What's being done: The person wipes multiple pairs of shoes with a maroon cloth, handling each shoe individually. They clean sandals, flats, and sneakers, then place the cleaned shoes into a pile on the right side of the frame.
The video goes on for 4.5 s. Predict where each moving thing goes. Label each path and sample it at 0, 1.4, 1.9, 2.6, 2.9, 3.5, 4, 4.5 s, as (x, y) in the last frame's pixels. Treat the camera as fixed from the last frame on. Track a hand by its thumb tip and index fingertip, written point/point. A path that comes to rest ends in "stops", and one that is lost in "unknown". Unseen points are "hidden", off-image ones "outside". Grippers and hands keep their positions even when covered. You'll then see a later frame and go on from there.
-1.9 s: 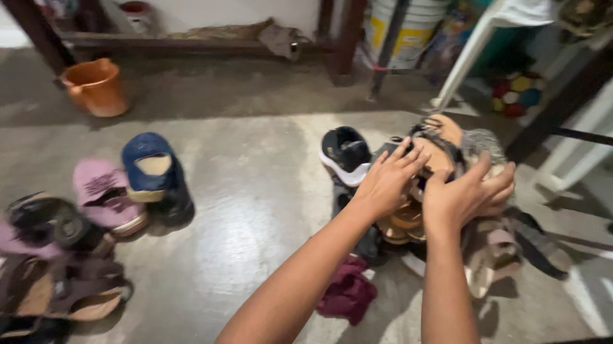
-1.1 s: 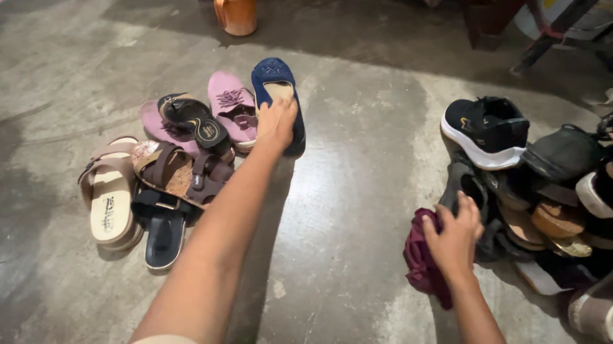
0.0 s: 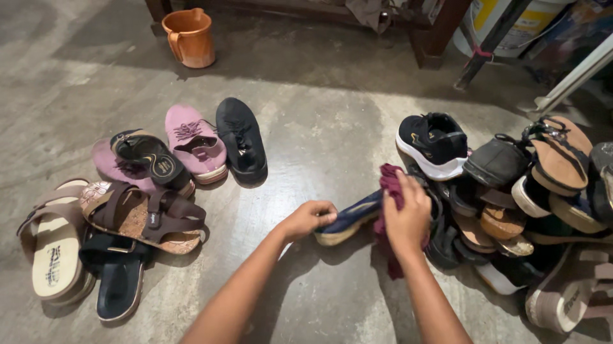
maroon cloth: (389, 205) (410, 204) (380, 211) (405, 245) (361, 238) (357, 179) (410, 214) (390, 126)
navy blue flat shoe: (352, 216) (346, 206) (318, 193) (351, 210) (331, 197) (342, 230) (323, 201) (336, 159)
left hand: (335, 218)/(337, 219) (311, 200)/(314, 199) (353, 188)/(342, 195) (381, 202)/(358, 214) (328, 191)/(331, 216) (340, 195)/(341, 209) (305, 167)/(326, 175) (294, 147)/(353, 144)
right hand: (389, 191)/(401, 169) (427, 191)/(439, 171) (360, 220)/(362, 196) (428, 236)/(427, 218) (332, 253)/(337, 229) (349, 195)/(346, 183) (432, 205)/(428, 196) (379, 116)/(385, 92)

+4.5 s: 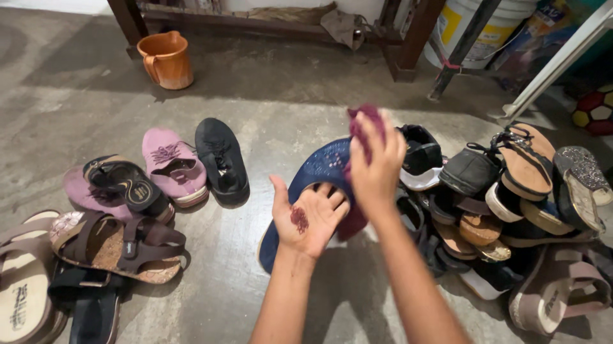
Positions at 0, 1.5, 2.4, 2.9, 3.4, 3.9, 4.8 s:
maroon cloth: (362, 153) (389, 237) (403, 210) (347, 235) (321, 243) (328, 257) (339, 236)
navy blue flat shoe: (311, 186) (373, 144) (361, 186) stops
all-black lace-up sneaker: (221, 161) (221, 161) (221, 161) (221, 158) (262, 244) (265, 233) (303, 243)
left hand: (270, 174)/(329, 169) (325, 138)/(362, 114) (343, 150)/(322, 141) (248, 192)/(242, 176) (264, 228)/(260, 238) (291, 247)/(279, 223) (294, 228)/(290, 233)
right hand: (353, 140)/(357, 118) (387, 236)/(389, 226) (416, 192)/(423, 182) (358, 209)/(362, 199) (327, 230)/(333, 216) (336, 232)/(341, 220) (342, 221)/(339, 197)

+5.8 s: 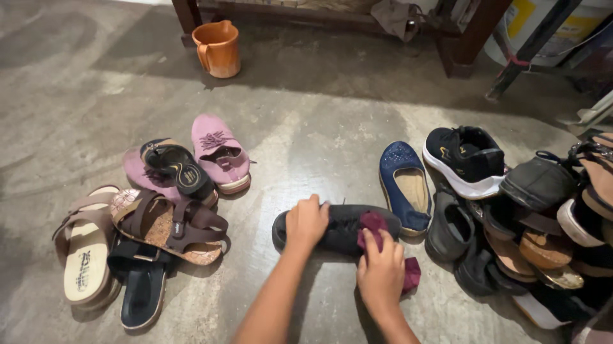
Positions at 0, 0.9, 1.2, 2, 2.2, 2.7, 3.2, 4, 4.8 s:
maroon cloth: (379, 244) (382, 247) (383, 249) (385, 246) (389, 247) (367, 227) (414, 261) (415, 285) (482, 243)
all-black lace-up sneaker: (337, 229) (335, 225) (349, 219) (335, 226) (343, 228) (358, 225) (362, 230) (355, 230) (411, 168)
left hand: (329, 204)/(318, 207) (355, 203)/(319, 198) (358, 203)/(336, 191) (351, 204)/(337, 204) (350, 209)/(343, 210) (350, 220)/(356, 212) (361, 218)/(356, 210) (348, 209)/(341, 206) (424, 167)/(420, 160)
right hand: (365, 258)/(367, 230) (362, 260)/(366, 232) (360, 262)/(364, 235) (370, 267)/(372, 239) (374, 261)/(379, 237) (347, 198)/(355, 179) (432, 262)/(445, 247) (429, 283)/(446, 265) (499, 233)/(522, 220)

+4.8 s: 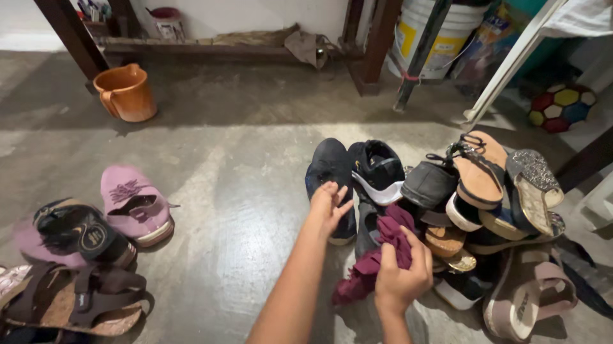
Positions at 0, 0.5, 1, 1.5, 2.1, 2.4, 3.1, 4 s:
maroon cloth: (377, 256) (279, 236) (265, 245) (311, 266) (235, 222) (239, 270) (249, 273) (268, 270)
pink lace-up sneaker: (136, 204) (136, 204) (126, 199) (260, 241) (254, 239) (254, 228) (251, 229) (258, 233)
left hand: (336, 187)/(334, 181) (200, 202)/(198, 189) (155, 224)/(152, 214) (244, 283)/(245, 256) (251, 278)/(256, 262) (248, 282)/(260, 270) (255, 275)/(263, 264) (253, 275)/(252, 253)
right hand: (390, 243)/(404, 229) (280, 230)/(282, 205) (264, 279)/(261, 254) (317, 257)/(328, 242) (238, 249)/(230, 227) (239, 297)/(228, 275) (239, 315)/(225, 287) (268, 297)/(265, 273)

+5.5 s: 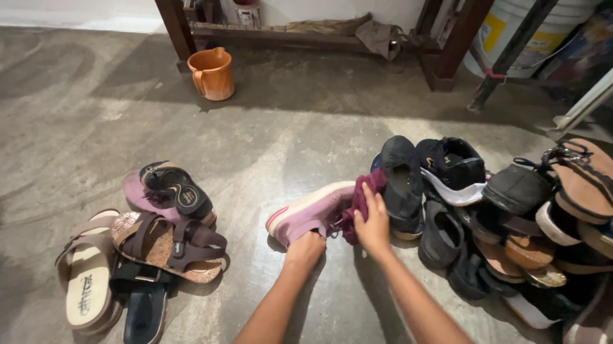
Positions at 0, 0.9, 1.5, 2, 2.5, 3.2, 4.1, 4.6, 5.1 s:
maroon cloth: (364, 201) (475, 239) (334, 191) (329, 220) (378, 220) (341, 240) (316, 237) (369, 215) (343, 273)
pink lace-up sneaker: (314, 212) (420, 172) (431, 176) stops
black and tan sandal: (177, 189) (177, 189) (177, 189) (169, 177) (307, 206) (310, 204) (314, 207) (319, 227) (319, 226)
left hand: (316, 244)/(315, 240) (445, 179)/(438, 176) (238, 177)/(237, 166) (206, 187)/(199, 180) (336, 230)/(327, 224) (317, 193)/(318, 184) (315, 197)/(318, 183) (332, 218)/(334, 181) (315, 220)/(322, 202)
right hand: (357, 212)/(366, 183) (492, 220)/(490, 194) (341, 226)/(331, 202) (330, 247)/(331, 228) (372, 225)/(387, 212) (310, 224)/(307, 214) (310, 268)/(313, 251) (369, 213)/(383, 183) (351, 261)/(351, 243)

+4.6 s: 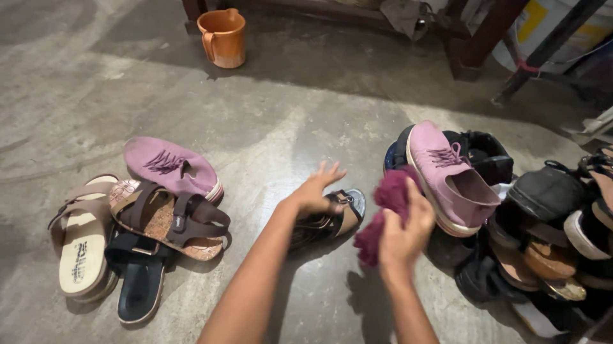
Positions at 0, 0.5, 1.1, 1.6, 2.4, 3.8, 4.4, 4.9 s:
maroon cloth: (385, 214) (350, 268) (363, 258) (366, 239) (334, 243) (389, 259) (350, 242) (400, 244)
black and tan sandal: (328, 220) (327, 218) (318, 216) (317, 229) (335, 216) (353, 183) stops
brown strappy cork sandal: (170, 219) (170, 219) (170, 219) (170, 219) (170, 219) (187, 214) (318, 199) (318, 224)
left hand: (341, 211)/(347, 172) (323, 211)/(332, 193) (327, 208)/(345, 196) (321, 201)/(327, 202) (341, 201)/(340, 187) (200, 188)/(201, 197) (329, 208)/(329, 198) (323, 236)/(339, 219)
right hand: (385, 211)/(404, 182) (358, 258)/(359, 238) (358, 267)/(354, 243) (364, 243)/(359, 225) (324, 256)/(326, 237) (399, 238)/(407, 223) (334, 289)/(331, 256) (423, 238)/(430, 211)

